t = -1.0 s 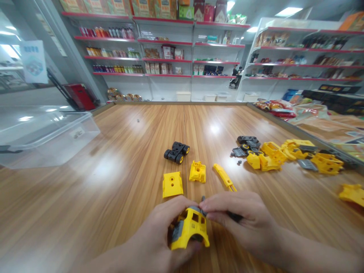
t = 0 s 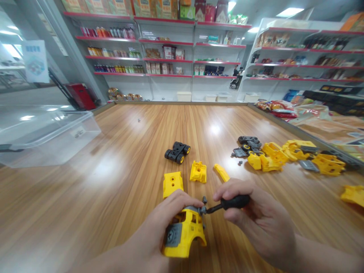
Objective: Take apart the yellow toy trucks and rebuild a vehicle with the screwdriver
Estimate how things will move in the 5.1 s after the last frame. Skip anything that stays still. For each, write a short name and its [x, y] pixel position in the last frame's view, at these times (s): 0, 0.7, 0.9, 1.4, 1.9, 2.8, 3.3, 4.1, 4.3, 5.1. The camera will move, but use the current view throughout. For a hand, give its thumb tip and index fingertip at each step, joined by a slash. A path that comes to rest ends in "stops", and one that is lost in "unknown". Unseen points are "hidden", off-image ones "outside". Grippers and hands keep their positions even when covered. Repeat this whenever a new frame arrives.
yellow truck cab with gray roof: [184, 231] [183, 234] [183, 232] [181, 224] [183, 233] [189, 235] [189, 236] [189, 237] [189, 239] [185, 228]
black screwdriver: [229, 204] [222, 196] [225, 204] [221, 207] [218, 215] [218, 214] [218, 216] [218, 217] [224, 217] [226, 213]
gray plastic screw: [202, 210] [202, 213] [202, 210] [198, 202] [200, 209] [204, 209] [205, 212] [204, 211] [204, 213] [200, 205]
left hand: [187, 250]/[202, 212] [181, 252]/[206, 213] [182, 252]/[204, 214] [174, 242]/[200, 207] [173, 250]/[202, 207] [174, 240]/[203, 208] [176, 243]/[204, 212] [174, 242]/[202, 209] [178, 242]/[203, 210] [176, 231]/[197, 205]
right hand: [225, 213]/[227, 200] [217, 195]/[218, 193] [216, 211]/[220, 198] [216, 212]/[212, 209] [212, 216]/[210, 219] [214, 215]/[211, 221] [215, 220]/[210, 220] [213, 218]/[211, 225] [210, 217]/[215, 234] [209, 210]/[216, 226]

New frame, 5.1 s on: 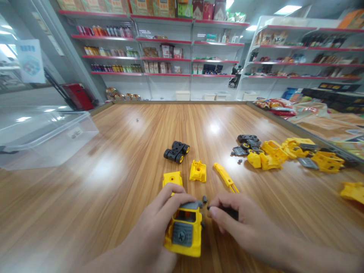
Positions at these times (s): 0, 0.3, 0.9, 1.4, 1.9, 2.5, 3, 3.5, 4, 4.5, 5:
yellow truck cab with gray roof: [184, 229] [193, 242] [201, 204] [191, 196] [158, 164] [158, 163] [158, 163] [158, 163] [158, 163] [157, 154] [177, 148]
black screwdriver: [226, 212] [225, 220] [228, 201] [225, 207] [224, 201] [223, 203] [219, 206] [219, 209] [219, 208] [221, 206] [222, 205]
black four-wheeled chassis: [176, 152] [176, 152] [176, 152] [176, 152] [176, 152] [176, 152] [176, 152] [176, 152] [176, 152] [176, 152] [183, 147]
flat yellow truck bed plate with two holes: [172, 180] [172, 180] [172, 180] [172, 180] [172, 180] [175, 185] [177, 185] [179, 187] stops
left hand: [176, 231]/[196, 205] [182, 237]/[205, 219] [185, 223]/[196, 197] [184, 203]/[186, 183] [158, 167]/[153, 160] [173, 188]/[175, 175] [171, 197]/[180, 188] [176, 199]/[182, 189] [163, 170]/[158, 152] [162, 159]/[156, 145] [184, 154]/[179, 141]
right hand: [209, 210]/[216, 225] [206, 231]/[200, 218] [210, 205]/[210, 203] [204, 219]/[202, 191] [212, 199]/[211, 208] [213, 202]/[213, 209] [210, 209]/[203, 205] [210, 210]/[202, 207] [210, 208]/[206, 211] [213, 205]/[208, 209] [214, 203]/[210, 208]

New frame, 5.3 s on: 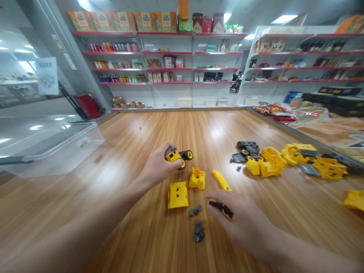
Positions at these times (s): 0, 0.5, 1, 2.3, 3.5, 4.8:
yellow truck cab with gray roof: [173, 156] [179, 209] [175, 209] [157, 200] [173, 221] [170, 211]
black screwdriver: [222, 209] [228, 212] [237, 227] [205, 227] [228, 226] [217, 211]
black four-wheeled chassis: [182, 158] [197, 229] [203, 231] [183, 192] [195, 218] [191, 206]
gray plastic screw: [198, 226] hidden hidden [198, 229] [205, 210] [198, 201]
left hand: [183, 161]/[179, 153] [188, 192]/[199, 196] [177, 204]/[192, 190] [178, 193]/[181, 187] [200, 224]/[191, 214] [194, 213]/[187, 198]
right hand: [212, 206]/[205, 199] [204, 228]/[201, 205] [217, 225]/[211, 213] [205, 228]/[201, 230] [213, 219]/[211, 223] [219, 216]/[212, 202]

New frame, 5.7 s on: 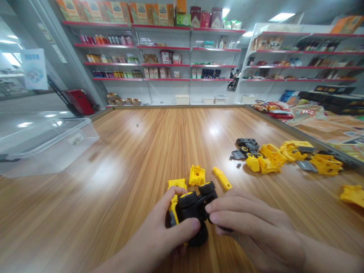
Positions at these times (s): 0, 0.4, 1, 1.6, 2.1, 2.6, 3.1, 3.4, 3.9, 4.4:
yellow truck cab with gray roof: [174, 212] [175, 212] [175, 215] [175, 215] [173, 210] [175, 209] [176, 217] [174, 217] [179, 222] [183, 227]
black screwdriver: [220, 222] [219, 221] [219, 216] [218, 215] [219, 205] [218, 210] hidden hidden hidden hidden
black four-wheeled chassis: [197, 211] [196, 208] [198, 213] [197, 212] [193, 200] [200, 202] [208, 202] [208, 202] [211, 212] [214, 219]
left hand: [200, 217]/[190, 198] [197, 218]/[187, 198] [199, 225]/[190, 199] [199, 224]/[191, 200] [199, 219]/[185, 196] [175, 217]/[188, 205] [182, 212]/[188, 195] [181, 208]/[188, 190] unknown
right hand: [230, 226]/[213, 218] [232, 227]/[215, 216] [228, 223]/[216, 206] [232, 219]/[218, 208] [212, 224]/[213, 202] [213, 203]/[207, 202] [213, 203]/[205, 198] [213, 213]/[213, 212] [219, 210]/[226, 226] [217, 212]/[216, 222]

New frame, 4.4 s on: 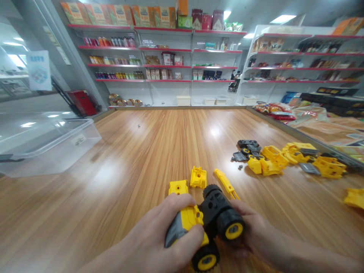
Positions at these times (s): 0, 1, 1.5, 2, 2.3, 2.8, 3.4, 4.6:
yellow truck cab with gray roof: [185, 229] [150, 176] [157, 183] [160, 187] [154, 187] [155, 201] [161, 203] [163, 197]
black screwdriver: hidden [214, 201] [221, 199] [221, 195] [224, 195] [227, 219] [227, 228] [238, 205]
black four-wheeled chassis: [216, 222] [162, 166] [170, 173] [177, 177] [170, 171] [177, 181] [179, 182] [174, 176]
flat yellow truck bed plate with two holes: [178, 188] [178, 188] [183, 196] [191, 199] [191, 199] [193, 236] [197, 235] [218, 202]
gray plastic screw: hidden hidden hidden hidden [171, 169] [179, 179] [180, 179] [175, 173]
left hand: [186, 225]/[198, 213] [167, 179]/[155, 167] [175, 184]/[163, 174] [181, 192]/[168, 176] [169, 189]/[162, 174] [163, 204]/[180, 191] [172, 201]/[185, 183] [159, 180]/[173, 173]
right hand: [219, 214]/[218, 224] [214, 203]/[209, 206] [209, 198]/[204, 202] [209, 195]/[202, 198] [212, 196]/[205, 198] [211, 252]/[193, 201] [212, 271]/[195, 206] [219, 216]/[218, 190]

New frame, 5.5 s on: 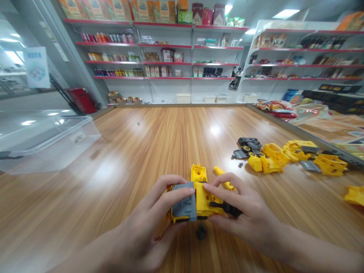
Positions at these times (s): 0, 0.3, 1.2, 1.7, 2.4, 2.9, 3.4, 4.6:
yellow truck cab with gray roof: [182, 202] [181, 203] [179, 202] [182, 207] [167, 205] [156, 196] [158, 201] [167, 213]
black screwdriver: [226, 208] [227, 214] [237, 222] [240, 209] [242, 197] [208, 231] [213, 231] [228, 207]
black four-wheeled chassis: [199, 217] [200, 219] [201, 230] [203, 227] [192, 221] [178, 189] [181, 195] [194, 212]
flat yellow truck bed plate with two holes: [208, 200] [208, 202] [210, 208] [212, 207] [205, 194] [195, 177] [197, 177] [211, 194]
left hand: [175, 222]/[194, 193] [177, 223]/[191, 194] [189, 227]/[185, 178] outside/[194, 193] [191, 235]/[190, 196] [177, 178]/[181, 177] [180, 184]/[182, 181] [191, 199]/[194, 194]
right hand: [214, 215]/[205, 190] [216, 219]/[203, 201] [221, 262]/[211, 207] [220, 253]/[211, 210] [221, 207]/[217, 186] [208, 238]/[198, 234] [216, 232]/[204, 230] [237, 218]/[213, 197]

